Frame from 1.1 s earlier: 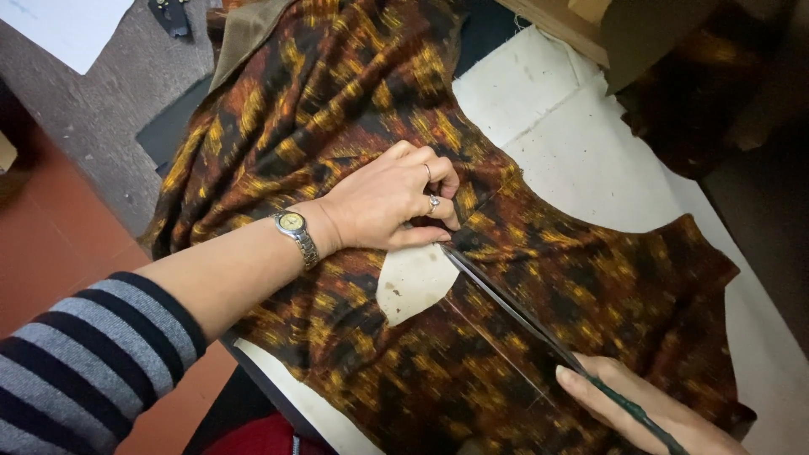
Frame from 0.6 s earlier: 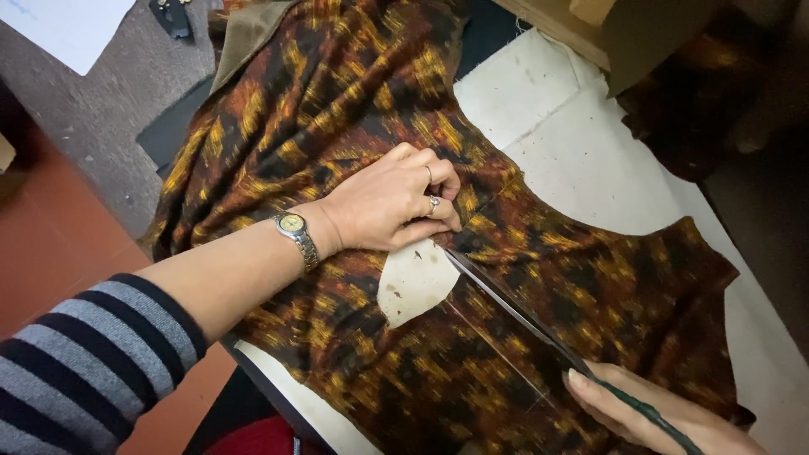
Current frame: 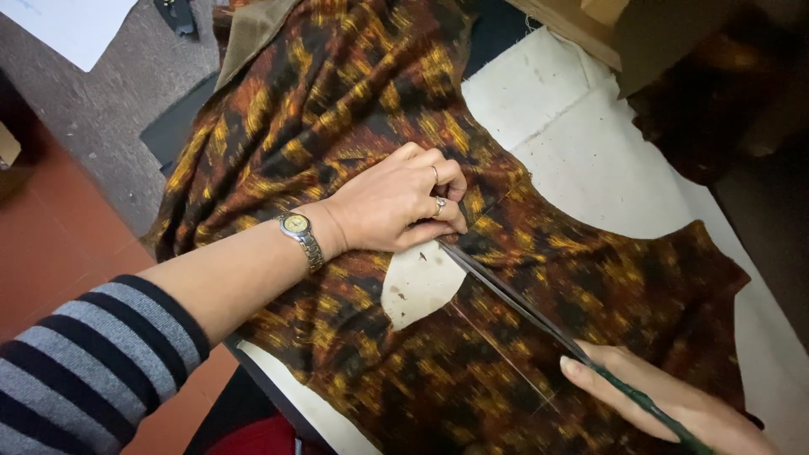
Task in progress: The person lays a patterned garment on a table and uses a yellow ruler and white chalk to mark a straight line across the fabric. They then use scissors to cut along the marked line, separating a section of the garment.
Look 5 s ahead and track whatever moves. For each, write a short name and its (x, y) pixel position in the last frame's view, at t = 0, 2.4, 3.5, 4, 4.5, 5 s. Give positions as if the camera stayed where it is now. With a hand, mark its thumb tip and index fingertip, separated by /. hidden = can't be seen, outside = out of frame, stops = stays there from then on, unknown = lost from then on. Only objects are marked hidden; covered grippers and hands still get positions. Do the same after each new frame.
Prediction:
green-handled scissors: (575, 351) outside outside outside outside outside
brown and yellow patterned garment: (442, 212) (452, 266) (460, 270) stops
left hand: (455, 228)/(460, 230) (427, 264)/(411, 256) (409, 315)/(394, 312) (413, 302)/(404, 305) outside outside
right hand: (628, 397)/(566, 348) outside outside outside outside outside

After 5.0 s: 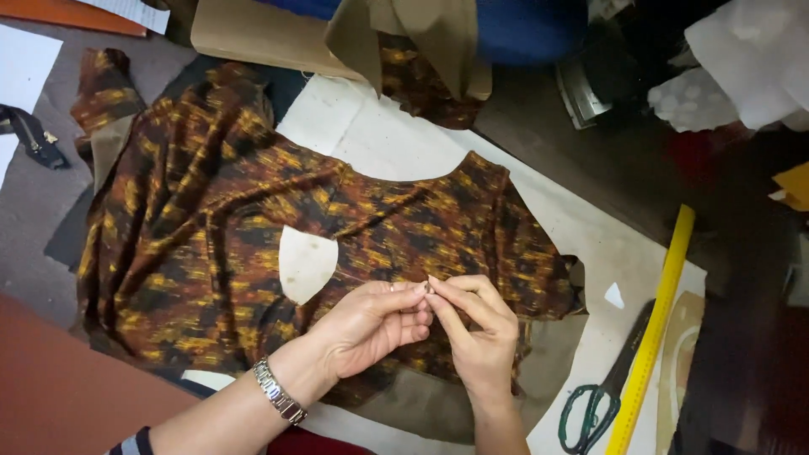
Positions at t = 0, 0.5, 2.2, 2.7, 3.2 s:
left hand: (427, 289)/(434, 295) (437, 303)/(443, 310) (289, 268)/(293, 265) (289, 264)/(294, 262) (256, 252)/(261, 250)
right hand: (431, 294)/(432, 278) (444, 311)/(441, 301) (746, 267)/(747, 258) unknown

